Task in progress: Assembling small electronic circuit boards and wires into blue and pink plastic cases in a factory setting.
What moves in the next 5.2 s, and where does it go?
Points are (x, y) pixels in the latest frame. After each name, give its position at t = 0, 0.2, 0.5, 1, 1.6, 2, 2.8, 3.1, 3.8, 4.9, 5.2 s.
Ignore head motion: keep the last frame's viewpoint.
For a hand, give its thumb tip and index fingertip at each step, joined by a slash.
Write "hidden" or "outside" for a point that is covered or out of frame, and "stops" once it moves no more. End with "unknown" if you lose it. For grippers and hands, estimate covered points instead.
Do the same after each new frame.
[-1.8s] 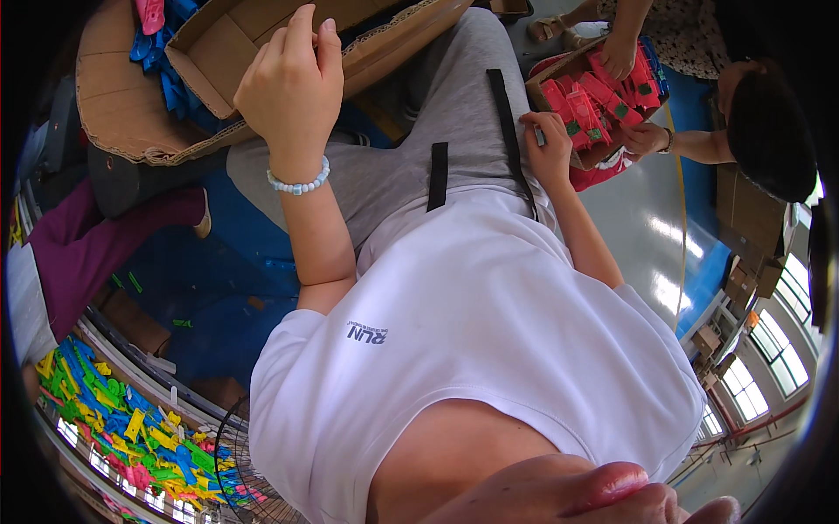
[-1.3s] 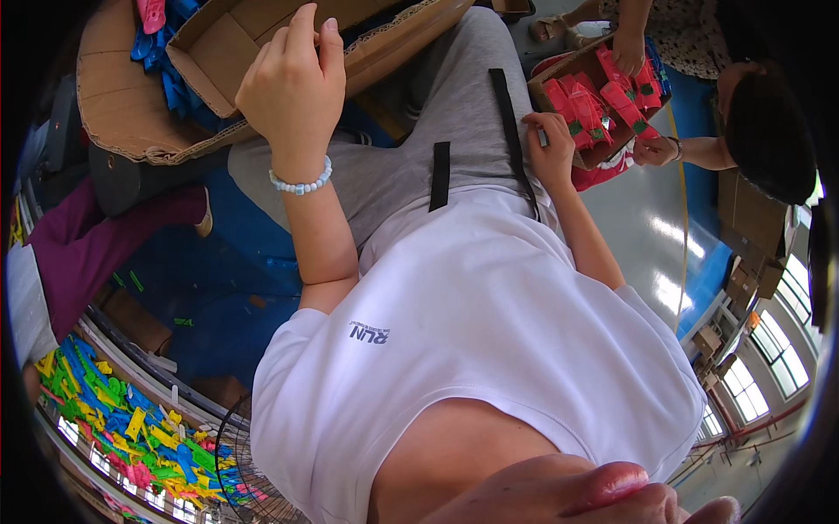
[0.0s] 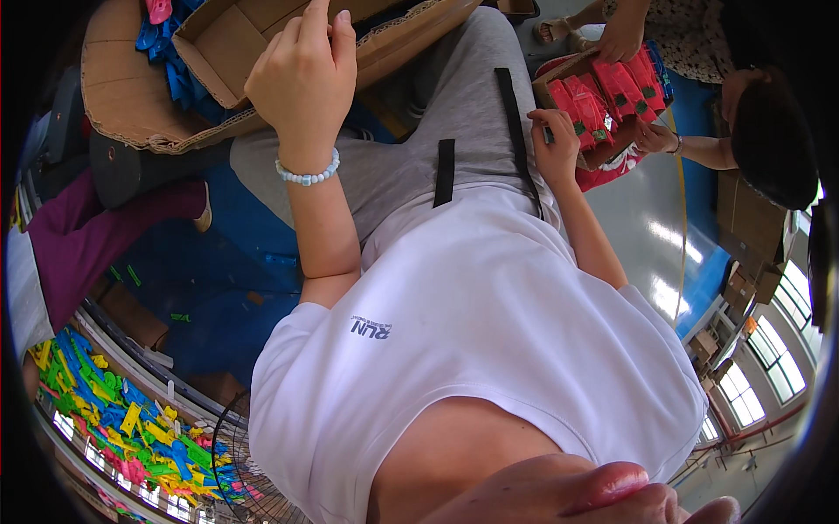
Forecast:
left hand: (346, 11)/outside (347, 9)/outside (356, 16)/(342, 4) (278, 24)/(259, 20) (237, 57)/(227, 46) (285, 22)/(267, 17) (294, 29)/(273, 18) (300, 29)/(276, 15) (307, 28)/(280, 13) unknown
right hand: (537, 123)/(534, 116) (536, 119)/(533, 112) (542, 118)/(536, 111) outside outside/(384, 0) outside/(390, 8) (368, 1)/(389, 4) (375, 3)/(388, 5) outside/(395, 1) outside outside/(388, 1)

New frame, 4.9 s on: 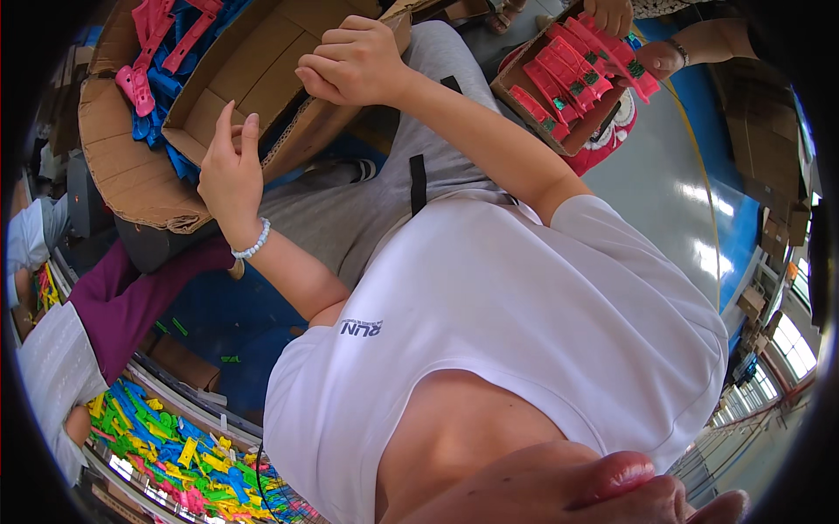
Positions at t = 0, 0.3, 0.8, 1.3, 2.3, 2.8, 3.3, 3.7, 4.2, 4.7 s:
right hand: (304, 68)/(310, 67) (304, 70)/(311, 69) (306, 71)/(312, 70) (301, 75)/(322, 73) (286, 87)/(317, 84) (285, 88)/(318, 85) unknown

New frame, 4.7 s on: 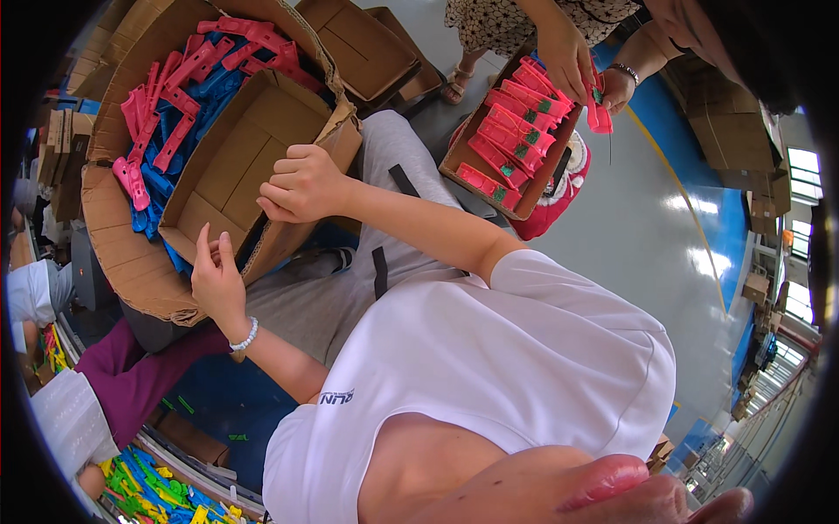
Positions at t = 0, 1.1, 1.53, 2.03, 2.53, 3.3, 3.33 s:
left hand: (223, 233)/(209, 224) (224, 232)/(210, 223) (224, 231)/(210, 224) (231, 232)/(224, 226) (233, 234)/(232, 231) (207, 249)/(205, 245) (208, 246)/(206, 243)
right hand: (263, 198)/(278, 194) (265, 198)/(280, 193) (264, 197)/(280, 194) (263, 193)/(279, 190) (261, 200)/(284, 197) (273, 174)/(282, 176) (272, 172)/(282, 174)

